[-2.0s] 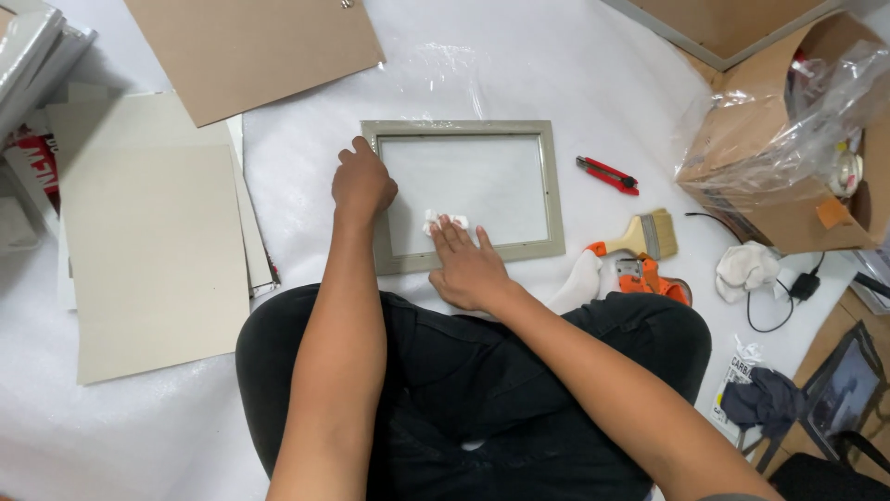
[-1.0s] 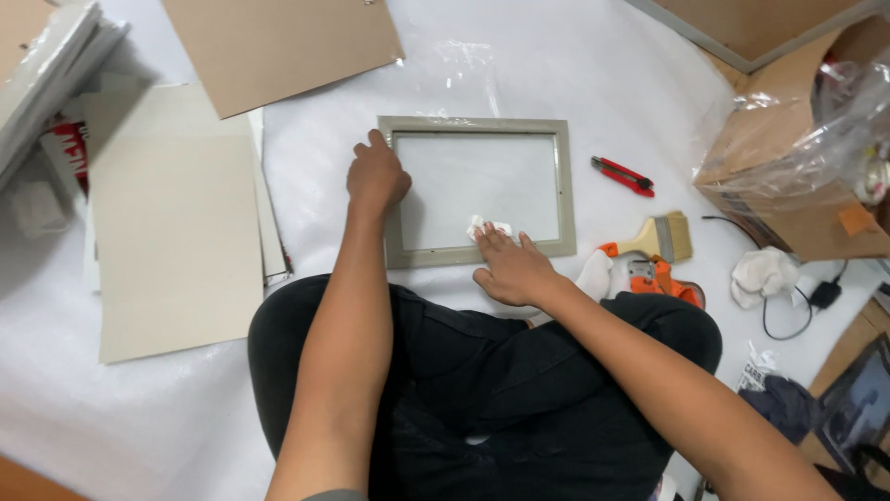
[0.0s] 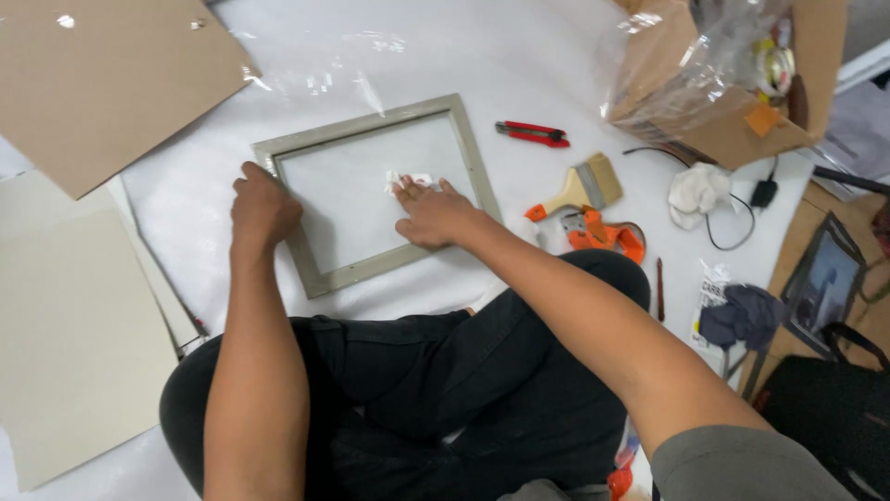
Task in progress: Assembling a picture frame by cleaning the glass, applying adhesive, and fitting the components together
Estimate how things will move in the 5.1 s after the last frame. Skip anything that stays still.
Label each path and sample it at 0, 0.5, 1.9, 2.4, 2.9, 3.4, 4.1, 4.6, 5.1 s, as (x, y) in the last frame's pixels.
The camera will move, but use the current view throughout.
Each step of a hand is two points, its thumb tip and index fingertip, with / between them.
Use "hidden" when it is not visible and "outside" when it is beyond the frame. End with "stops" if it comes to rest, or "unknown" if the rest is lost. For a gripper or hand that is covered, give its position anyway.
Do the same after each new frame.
crumpled white tissue: (410, 182) (427, 189) (465, 160) (432, 172) (399, 184) (394, 179) stops
left hand: (289, 207)/(261, 182) (275, 210)/(248, 181) (304, 188)/(273, 165) (292, 194)/(257, 170) (297, 191)/(273, 166) (289, 173)/(248, 159) (428, 137)/(405, 98) (730, 287)/(732, 248) (640, 282)/(636, 251)
right hand: (402, 223)/(400, 190) (412, 236)/(416, 193) (468, 171)/(473, 156) (337, 252)/(334, 253) (407, 195)/(406, 193) (413, 243)/(413, 203) (577, 298)/(578, 288) (699, 258)/(698, 253) (692, 285)/(696, 278)

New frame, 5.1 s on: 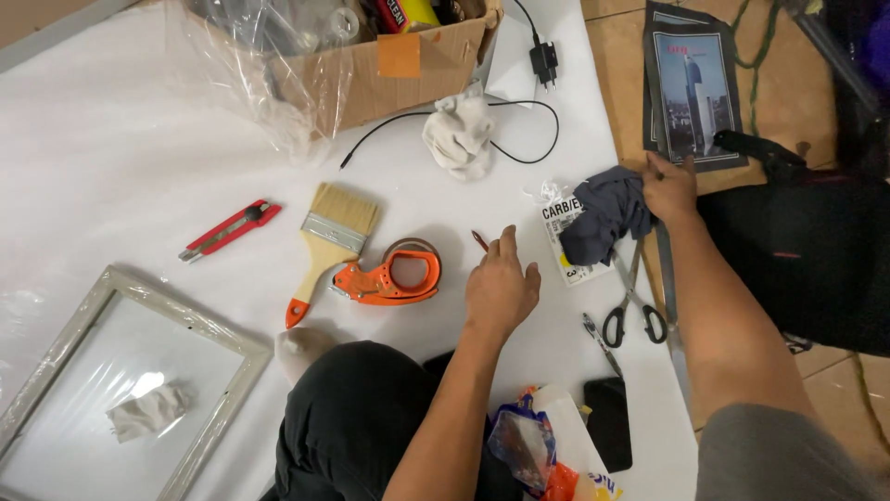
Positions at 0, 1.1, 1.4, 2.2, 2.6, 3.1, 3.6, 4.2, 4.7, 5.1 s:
crumpled white tissue: (149, 412) (149, 412) (149, 412) (149, 412) (149, 412) (108, 449) (65, 487) (121, 369) stops
dark-bordered City skyscraper print: (695, 95) (600, 164) (447, 208) (429, 212) stops
printed sheet with white back: (667, 17) (623, 123) (473, 161) (446, 473) outside (4, 455) outside outside (26, 478) (43, 448)
left hand: (531, 270)/(510, 231) (492, 235)/(461, 231) (413, 255)/(403, 266) outside/(113, 442) outside outside outside outside outside outside
right hand: (649, 170)/(651, 156) (559, 222)/(567, 232) (436, 293)/(444, 292) outside outside outside (128, 463)/(104, 453) (26, 333)/(38, 262) outside outside

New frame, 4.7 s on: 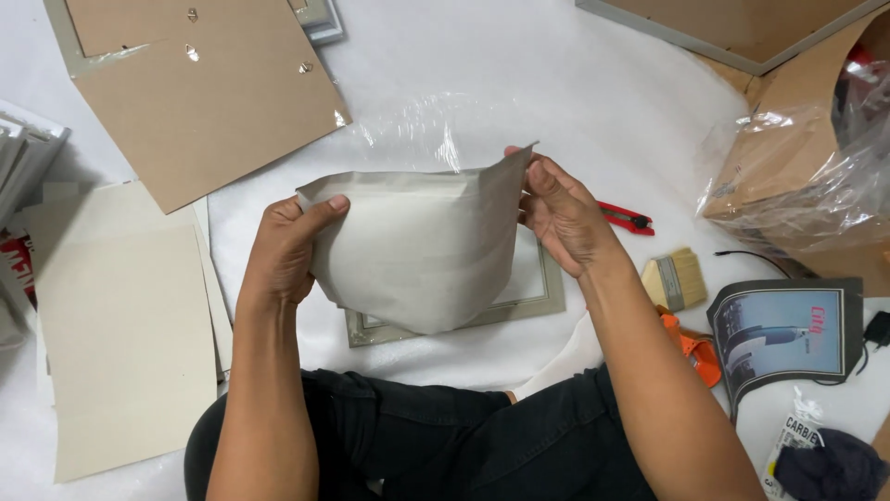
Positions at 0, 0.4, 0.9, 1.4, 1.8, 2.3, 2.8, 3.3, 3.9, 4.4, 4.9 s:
printed sheet with white back: (417, 244) (434, 235) (433, 220) (431, 222) (433, 229) (446, 243) (397, 172) (407, 177) (435, 216) (443, 228) (482, 158)
left hand: (338, 208)/(341, 208) (314, 177)/(325, 184) (301, 171)/(312, 183) (289, 169)/(306, 190) (311, 176)/(316, 200) (316, 179)/(326, 196) (229, 175)/(252, 175) (238, 170)/(260, 175) (299, 170)/(311, 188) (306, 170)/(321, 187) (337, 185)/(343, 194)
right hand: (532, 163)/(509, 148) (534, 168)/(538, 158) (555, 153)/(547, 152) (568, 151)/(559, 158) (565, 150)/(554, 163) (578, 146)/(576, 164) (532, 175)/(523, 183) (554, 176)/(536, 187) (554, 147)/(547, 153) (572, 150)/(558, 151) (632, 131)/(611, 128)

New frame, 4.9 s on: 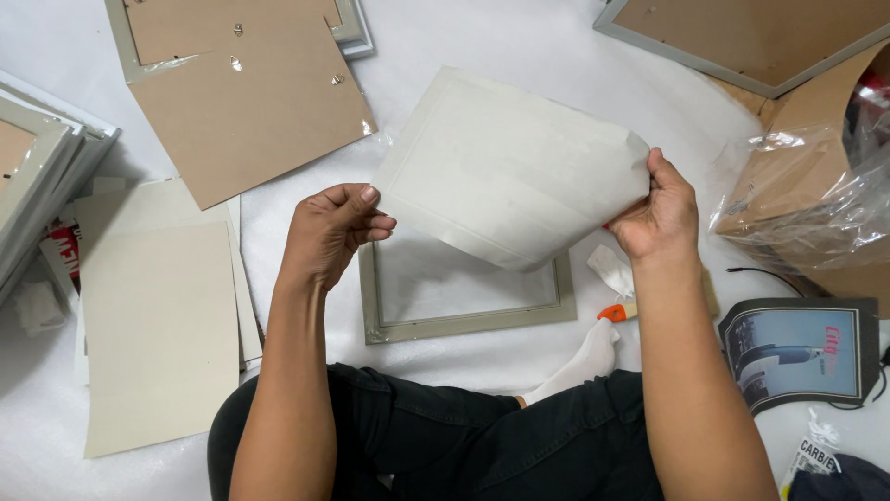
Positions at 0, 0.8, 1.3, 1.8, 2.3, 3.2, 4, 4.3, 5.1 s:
printed sheet with white back: (508, 170) (467, 242) (464, 260) (457, 263) (460, 260) (462, 257) (453, 251) (454, 256) (457, 268)
left hand: (370, 189)/(373, 198) (358, 208)/(369, 208) (375, 253)/(364, 255) (378, 248)/(332, 232) (381, 243)/(332, 231) (414, 298)/(393, 217) (435, 304)/(418, 217) (441, 300)/(420, 222) (435, 278)/(407, 218)
right hand: (654, 149)/(634, 146) (584, 173)/(578, 179) (547, 230)/(548, 212) (535, 229)/(558, 201) (524, 258)/(532, 204) (522, 265)/(532, 199) (509, 265)/(523, 195) (493, 258)/(499, 206) (497, 249)/(507, 207)

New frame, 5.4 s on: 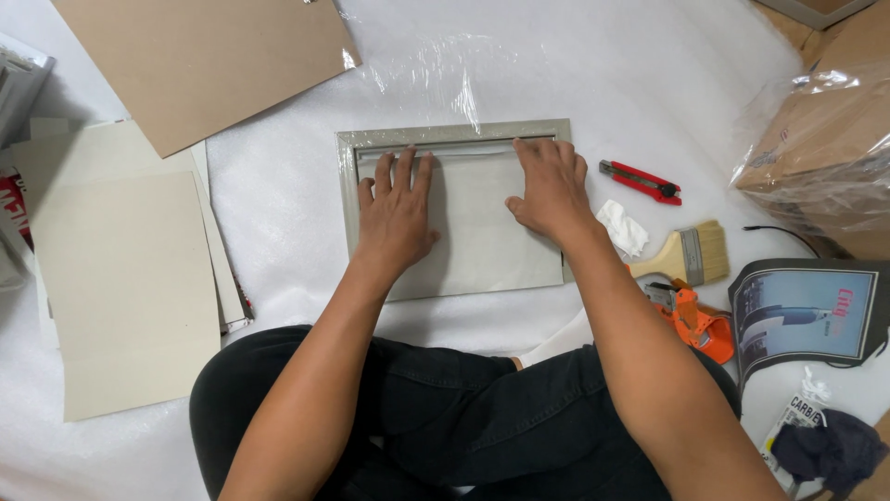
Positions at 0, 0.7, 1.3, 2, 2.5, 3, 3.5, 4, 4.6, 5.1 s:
left hand: (433, 239)/(424, 156) (454, 253)/(428, 176) (444, 251)/(426, 182) (457, 244)/(431, 164) (438, 269)/(430, 172) (440, 270)/(431, 170) (450, 264)/(433, 170) (461, 231)/(425, 160) (460, 258)/(432, 159) (459, 260)/(431, 158)
right hand: (514, 201)/(521, 144) (512, 180)/(511, 152) (513, 173)/(512, 157) (480, 219)/(501, 168) (498, 242)/(508, 158) (502, 245)/(511, 157) (501, 244)/(512, 159) (476, 217)/(490, 159) (483, 258)/(493, 163) (466, 215)/(494, 155)

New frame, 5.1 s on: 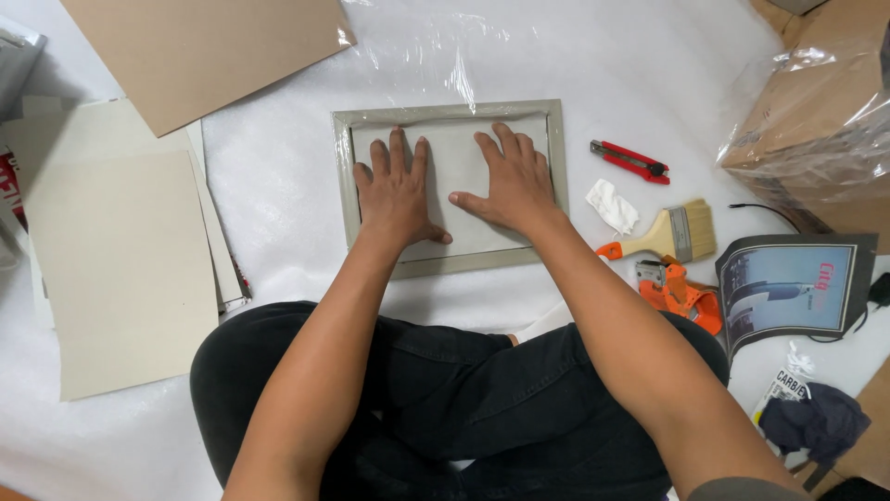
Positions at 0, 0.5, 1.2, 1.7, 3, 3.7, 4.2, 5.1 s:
left hand: (446, 241)/(418, 141) (448, 222)/(407, 141) (428, 201)/(363, 143) (431, 205)/(399, 142) (387, 188)/(347, 151) (456, 199)/(425, 144) (434, 177)/(390, 147) (371, 139)/(330, 105)
right hand: (454, 195)/(480, 137) (459, 184)/(498, 130) (462, 178)/(507, 134) (435, 185)/(438, 145) (542, 175)/(538, 134) (473, 193)/(455, 146) (533, 172)/(525, 136) (523, 168)/(536, 122)

